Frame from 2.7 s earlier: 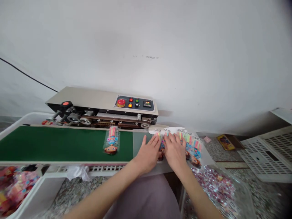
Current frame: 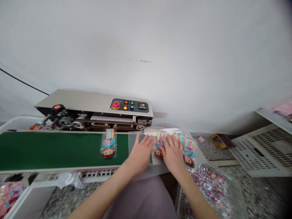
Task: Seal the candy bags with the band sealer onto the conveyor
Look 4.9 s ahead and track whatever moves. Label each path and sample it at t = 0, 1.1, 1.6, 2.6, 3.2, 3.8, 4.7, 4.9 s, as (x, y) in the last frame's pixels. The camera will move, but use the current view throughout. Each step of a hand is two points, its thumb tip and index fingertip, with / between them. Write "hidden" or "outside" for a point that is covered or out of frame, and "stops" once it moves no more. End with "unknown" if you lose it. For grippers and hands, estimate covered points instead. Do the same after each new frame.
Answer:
candy bag with cartoon girl: (159, 145) (153, 145) (131, 143) (21, 146) hidden hidden hidden hidden
candy bag with cartoon girl: hidden (165, 146) (157, 149) (157, 149) (157, 149) hidden hidden hidden
candy bag with cartoon girl: hidden hidden hidden (155, 146) (153, 145) (117, 144) (117, 144) hidden
candy bag with cartoon girl: hidden hidden hidden hidden (164, 147) (154, 147) (122, 144) (122, 144)
left hand: (151, 150)/(155, 141) (157, 152)/(157, 141) (141, 148)/(139, 138) (155, 153)/(154, 143) (157, 156)/(158, 143) (155, 151)/(153, 141) (155, 152)/(154, 143) (168, 158)/(166, 146)
right hand: (163, 146)/(163, 138) (173, 143)/(173, 137) (167, 146)/(165, 138) (160, 139)/(155, 134) (168, 140)/(166, 135) (163, 141)/(158, 137) (162, 147)/(160, 140) (186, 147)/(187, 141)

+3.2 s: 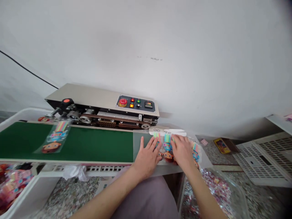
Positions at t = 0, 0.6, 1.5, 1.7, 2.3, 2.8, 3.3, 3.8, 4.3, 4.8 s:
candy bag with cartoon girl: (157, 145) (121, 141) (121, 141) hidden hidden hidden hidden hidden hidden hidden
candy bag with cartoon girl: (168, 147) (159, 147) (126, 141) (126, 141) (126, 141) hidden hidden hidden hidden hidden
candy bag with cartoon girl: hidden hidden (162, 149) (161, 145) (161, 146) (153, 143) (123, 141) (123, 141) (123, 141) hidden
candy bag with cartoon girl: hidden hidden hidden hidden hidden hidden (163, 146) (163, 146) (158, 143) (134, 139)
left hand: (161, 156)/(162, 143) (159, 151)/(157, 141) (158, 152)/(158, 142) (172, 158)/(170, 146) (170, 158)/(166, 144) (162, 154)/(160, 141) (158, 147)/(157, 137) (170, 157)/(168, 146) (165, 154)/(164, 143) (144, 146)/(143, 135)
right hand: (172, 140)/(170, 135) (167, 141)/(162, 137) (166, 147)/(164, 139) (190, 149)/(191, 143) (168, 138)/(161, 134) (188, 148)/(191, 142) (177, 142)/(177, 136) (166, 135)/(159, 132) (195, 148)/(195, 143) (164, 143)/(166, 134)

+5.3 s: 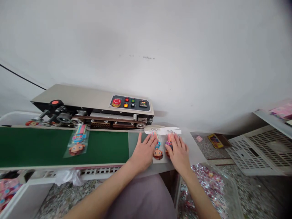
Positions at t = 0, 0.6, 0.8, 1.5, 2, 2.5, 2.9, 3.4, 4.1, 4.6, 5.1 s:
candy bag with cartoon girl: (157, 147) (140, 143) (122, 142) (122, 142) hidden hidden hidden hidden hidden hidden hidden
candy bag with cartoon girl: (169, 145) (154, 144) (155, 145) (154, 143) (147, 142) (108, 142) (108, 142) (108, 142) hidden hidden hidden
candy bag with cartoon girl: hidden hidden hidden hidden (166, 144) (153, 143) (150, 143) (144, 143) (138, 142) (91, 142) (91, 142)
candy bag with cartoon girl: hidden hidden hidden hidden hidden (158, 149) (157, 148) (150, 144) (154, 144) (149, 142) (146, 144)
left hand: (154, 151)/(159, 139) (142, 147)/(143, 137) (147, 147)/(148, 138) (157, 151)/(158, 140) (149, 149)/(152, 139) (156, 150)/(157, 139) (153, 151)/(156, 140) (141, 148)/(145, 136) (140, 147)/(142, 136) (152, 151)/(154, 140) (153, 151)/(152, 140)
right hand: (167, 145)/(170, 135) (153, 144)/(154, 132) (158, 142)/(161, 135) (158, 134)/(151, 131) (167, 143)/(169, 137) (160, 136)/(153, 132) (162, 136)/(157, 131) (156, 146)/(153, 136) (154, 146)/(153, 135) (164, 156)/(161, 150) unknown

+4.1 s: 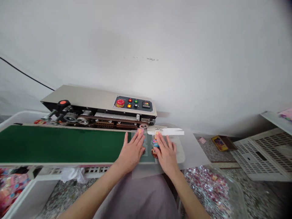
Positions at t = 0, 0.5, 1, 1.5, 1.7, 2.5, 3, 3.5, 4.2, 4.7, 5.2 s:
candy bag with cartoon girl: (141, 142) (95, 141) (95, 141) hidden hidden hidden hidden hidden hidden hidden hidden
candy bag with cartoon girl: (156, 145) (151, 142) (149, 144) (141, 143) (127, 142) hidden hidden hidden hidden hidden hidden
left hand: (143, 147)/(145, 137) (155, 151)/(157, 141) (156, 151)/(155, 141) (147, 148)/(148, 138) (139, 147)/(139, 136) outside/(196, 214) outside/(195, 214) outside/(194, 210) outside/(197, 216) outside/(194, 213) outside
right hand: (157, 147)/(155, 135) (167, 156)/(164, 150) unknown

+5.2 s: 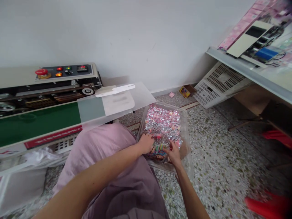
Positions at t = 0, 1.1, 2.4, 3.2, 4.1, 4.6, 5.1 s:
bunch of candy bags: (159, 151) (160, 151) (105, 201) (103, 209) (99, 188) (98, 85) (104, 98)
left hand: (152, 148)/(152, 143) (152, 151)/(157, 146) (87, 176)/(101, 170) outside/(102, 200) outside/(104, 182) (93, 95)/(96, 81) (103, 102)/(103, 92)
right hand: (164, 148)/(167, 140) (157, 156)/(159, 147) (116, 191)/(118, 169) (114, 209)/(114, 174) unknown

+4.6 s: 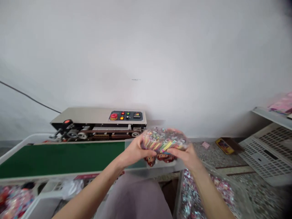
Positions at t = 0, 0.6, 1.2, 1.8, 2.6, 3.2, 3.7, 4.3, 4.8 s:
bunch of candy bags: (163, 145) (155, 150) (162, 148) (165, 145) (170, 148) stops
candy bag with cartoon girl: hidden hidden hidden hidden (152, 148) (149, 148) (144, 147) (121, 150) (77, 151)
left hand: (159, 155)/(156, 136) (154, 154)/(152, 140) (160, 152)/(159, 139) (164, 151)/(162, 141) (151, 143)/(153, 139) (150, 152)/(153, 142) (149, 155)/(150, 144) (132, 152)/(134, 145) (150, 145)/(149, 142)
right hand: (166, 149)/(168, 131) (158, 152)/(160, 138) (162, 150)/(163, 144) (165, 148)/(165, 140) (171, 142)/(184, 130) (161, 144)/(160, 136) (153, 151)/(152, 141) (151, 149)/(151, 141) (158, 148)/(158, 140)

